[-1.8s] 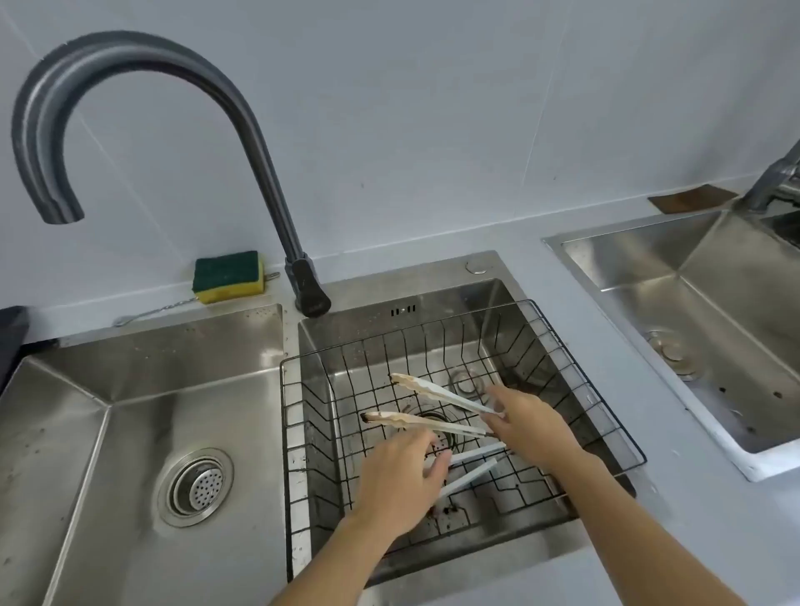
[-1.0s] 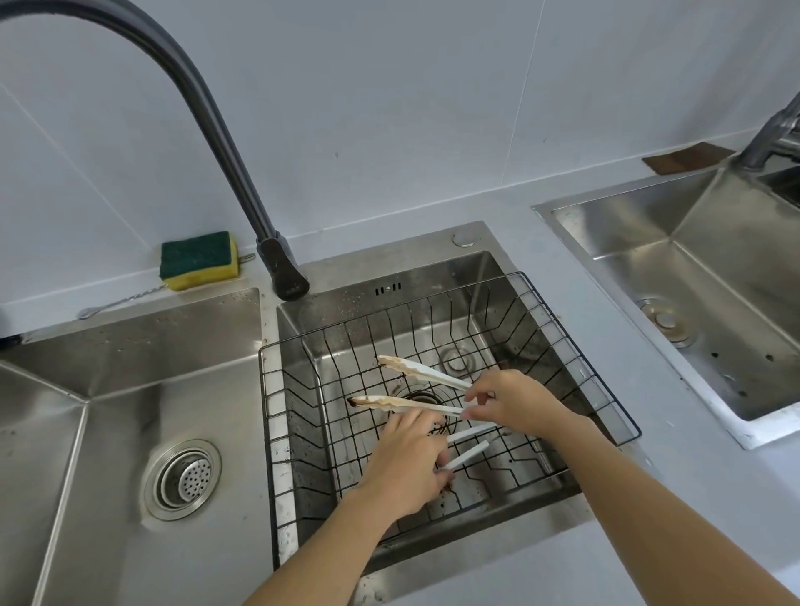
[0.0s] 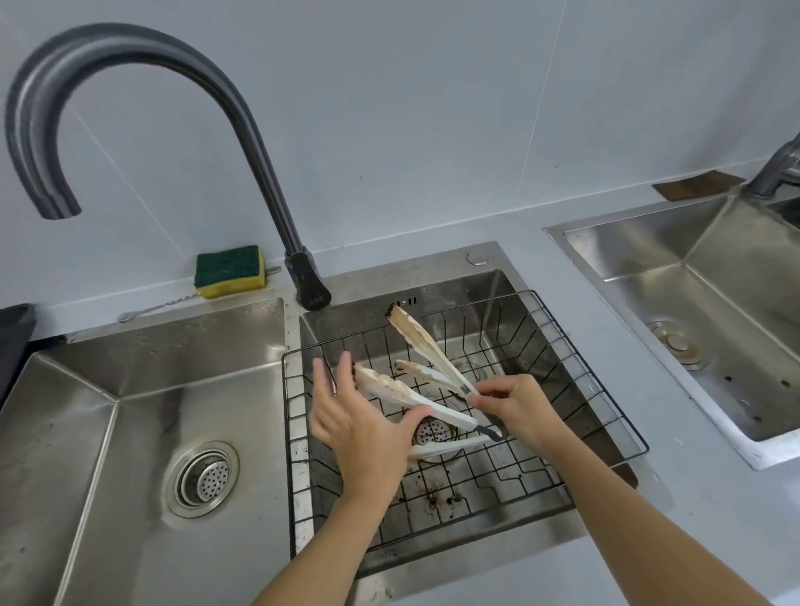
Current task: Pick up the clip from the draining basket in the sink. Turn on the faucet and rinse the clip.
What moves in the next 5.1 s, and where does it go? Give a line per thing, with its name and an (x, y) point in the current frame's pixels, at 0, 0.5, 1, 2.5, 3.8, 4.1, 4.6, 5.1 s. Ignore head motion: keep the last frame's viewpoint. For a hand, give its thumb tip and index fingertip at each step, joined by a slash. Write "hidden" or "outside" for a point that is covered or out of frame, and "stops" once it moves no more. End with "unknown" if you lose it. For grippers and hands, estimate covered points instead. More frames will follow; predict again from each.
white tongs with metal hinge: (425, 397) (375, 388) (295, 374) (148, 344) (177, 380) (176, 391) (166, 406) (165, 410)
left hand: (433, 404)/(345, 353) (386, 387)/(396, 374) (304, 357)/(314, 345) (148, 323)/(169, 318) (190, 368)/(200, 369) (190, 380)/(199, 381) (180, 397)/(186, 396) (179, 402)/(186, 401)
right hand: (467, 398)/(459, 397) (416, 414)/(413, 418) (348, 418)/(331, 407) (289, 254)/(294, 242) (294, 252)/(293, 264) (295, 257)/(291, 265) (299, 262)/(294, 270) (298, 264)/(293, 272)

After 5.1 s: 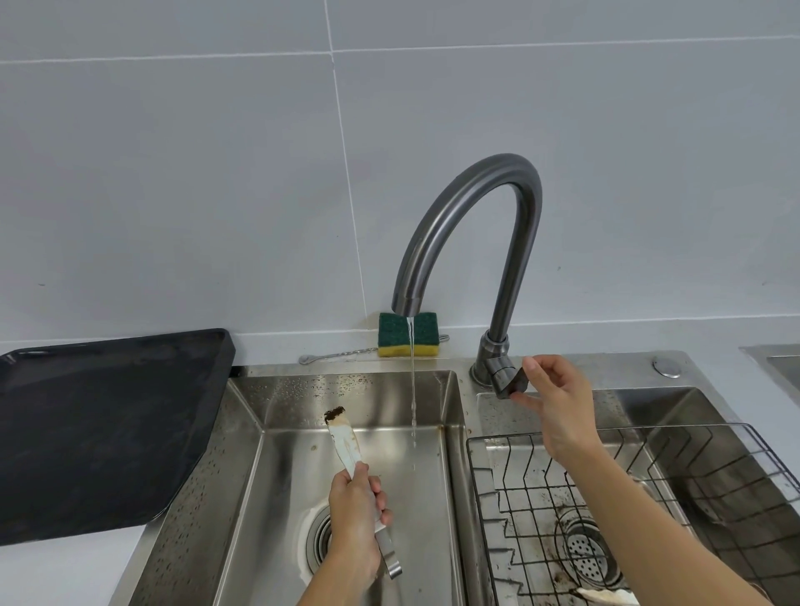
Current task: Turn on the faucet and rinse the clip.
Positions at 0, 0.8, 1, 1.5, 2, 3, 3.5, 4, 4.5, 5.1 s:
white tongs with metal hinge: (358, 477) (356, 480) (355, 481) (360, 460) (363, 447) (403, 427) (407, 442) (404, 447) (427, 473) (428, 486)
left hand: (362, 467)/(372, 469) (360, 469)/(370, 473) (359, 471)/(368, 472) (365, 447)/(375, 450) (368, 435)/(377, 439) (410, 412)/(425, 417) (413, 424)/(428, 436) (410, 442)/(420, 449) (406, 435)/(413, 434) (410, 410)/(403, 409)
right hand: (522, 358)/(518, 366) (523, 362)/(520, 368) (523, 361)/(519, 366) (535, 354)/(550, 345) (434, 391)/(428, 392) (395, 409)/(393, 419) (392, 414)/(410, 436) (392, 414)/(401, 410) (413, 410)/(402, 421) (407, 412)/(391, 432)

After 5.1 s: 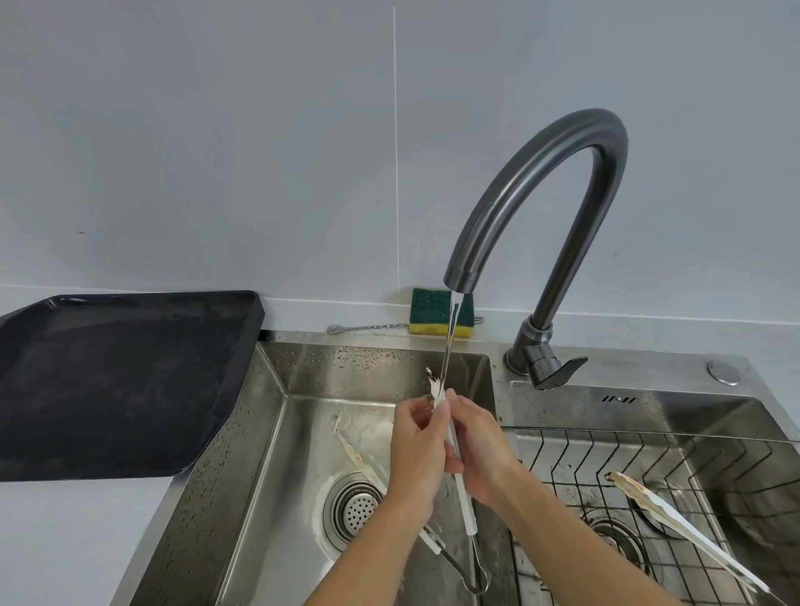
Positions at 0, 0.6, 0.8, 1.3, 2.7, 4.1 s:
white tongs with metal hinge: (456, 472) (450, 478) (436, 486) (423, 490) (408, 487) (394, 452)
left hand: (443, 392)/(435, 390) (440, 401)/(451, 403) (437, 412)/(457, 417) (435, 410)/(449, 426) (432, 403)/(453, 419) (374, 410)/(379, 420)
right hand: (438, 394)/(420, 413) (432, 410)/(405, 417) (433, 418)/(404, 415) (459, 400)/(457, 426) (443, 411)/(432, 413) (436, 384)/(425, 397)

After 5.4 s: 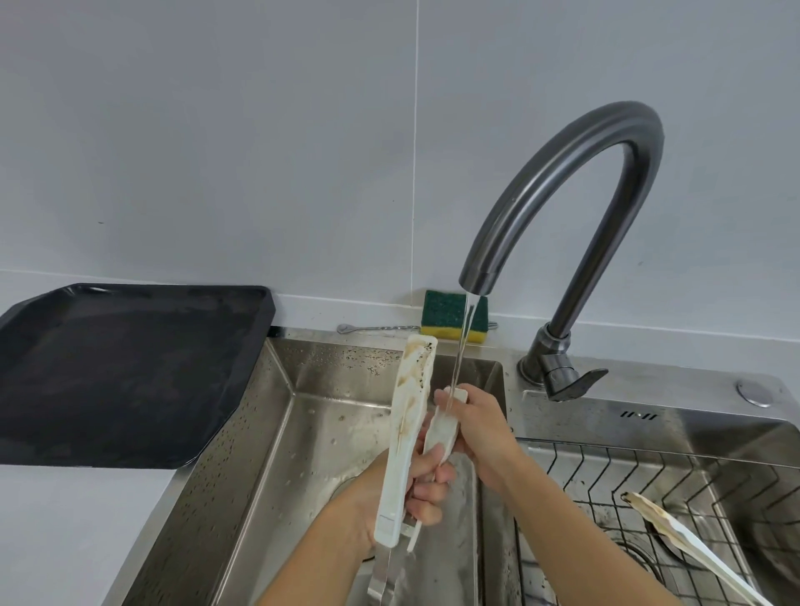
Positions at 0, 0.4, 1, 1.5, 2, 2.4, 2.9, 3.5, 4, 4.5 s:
white tongs with metal hinge: (402, 456) (417, 422) (425, 432) (428, 413) (448, 436) (442, 453) (425, 461) (434, 477) (416, 473) (373, 448)
left hand: (454, 450)/(460, 440) (461, 419)/(463, 426) (446, 431)/(455, 438) (421, 432)/(432, 426) (432, 440)/(449, 440) (414, 412)/(411, 415) (424, 404)/(428, 405) (448, 429)/(451, 432) (442, 428)/(449, 427) (438, 412)/(431, 412)
right hand: (435, 392)/(435, 404) (447, 387)/(447, 399) (441, 412)/(430, 409) (461, 397)/(456, 392) (431, 418)/(425, 405) (428, 442)/(427, 428) (427, 486)/(430, 488) (442, 396)/(449, 396) (429, 377)/(441, 390) (457, 376)/(454, 394)

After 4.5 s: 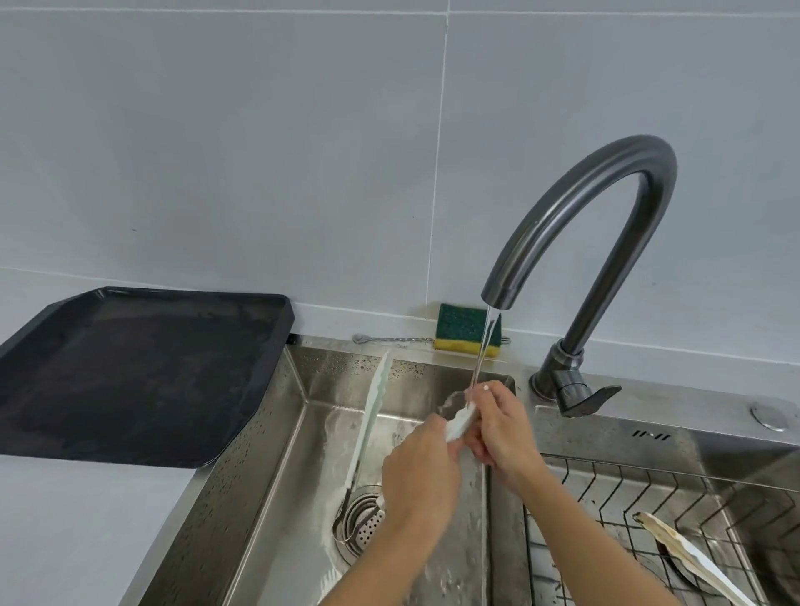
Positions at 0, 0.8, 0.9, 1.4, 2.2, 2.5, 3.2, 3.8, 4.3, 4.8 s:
white tongs with metal hinge: (388, 456) (418, 484) (417, 477) (433, 483) (415, 470) (416, 466) (422, 463) (455, 480) (407, 498) (402, 516)
left hand: (453, 423)/(445, 422) (439, 409)/(446, 433) (442, 405)/(447, 425) (473, 422)/(484, 431) (487, 398)/(482, 387) (393, 307)/(403, 309) (468, 443)/(466, 460) (432, 433)/(447, 448) (359, 488)/(372, 494) (362, 480)/(363, 483)
right hand: (471, 388)/(468, 406) (431, 434)/(439, 375) (437, 421)/(441, 377) (476, 389)/(469, 397) (481, 401)/(464, 388) (475, 410)/(462, 384) (448, 399)/(444, 393) (453, 414)/(453, 420) (424, 546)/(399, 514) (422, 523)/(416, 512)

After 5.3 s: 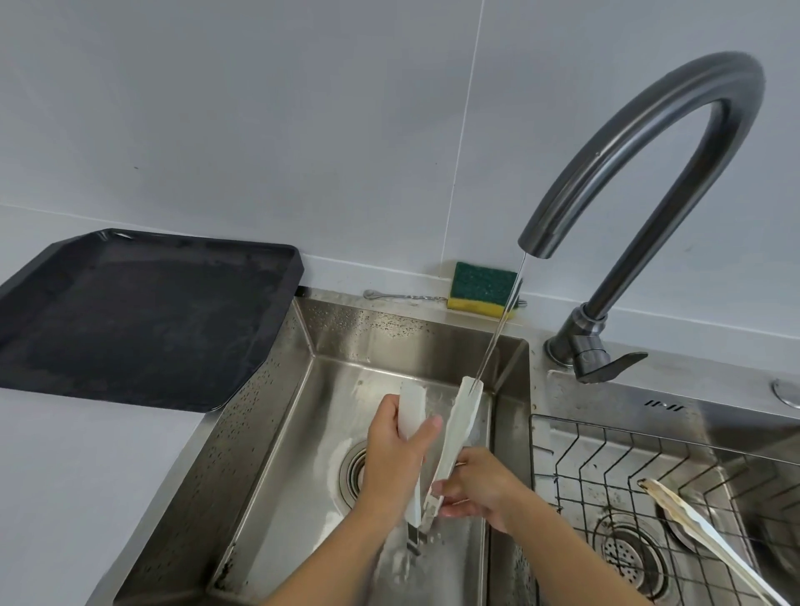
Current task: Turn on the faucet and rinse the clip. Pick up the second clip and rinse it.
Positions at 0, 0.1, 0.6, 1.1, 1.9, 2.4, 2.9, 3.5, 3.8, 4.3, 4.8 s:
white tongs with metal hinge: (434, 465) (430, 470) (413, 510) (414, 518) (395, 545) (410, 555) stops
white tongs with metal hinge: (716, 544) (716, 544) (716, 544) (716, 544) (716, 544) (716, 544) (716, 544) (695, 538) (684, 532) (694, 533) (740, 490)
left hand: (438, 415)/(425, 418) (431, 422)/(419, 424) (363, 461)/(319, 439) (410, 552)/(414, 544) (385, 601)/(387, 600) (414, 591)/(405, 574) (576, 511)/(567, 489) outside outside outside (745, 602)/(783, 550)
right hand: (435, 491)/(429, 477) (438, 500)/(430, 488) (444, 520)/(433, 514) (435, 519)/(431, 514) (407, 553)/(403, 525) (416, 531)/(417, 505) (573, 459)/(564, 424) (776, 590)/(776, 562) (766, 594)/(754, 570) (794, 605)/outside outside

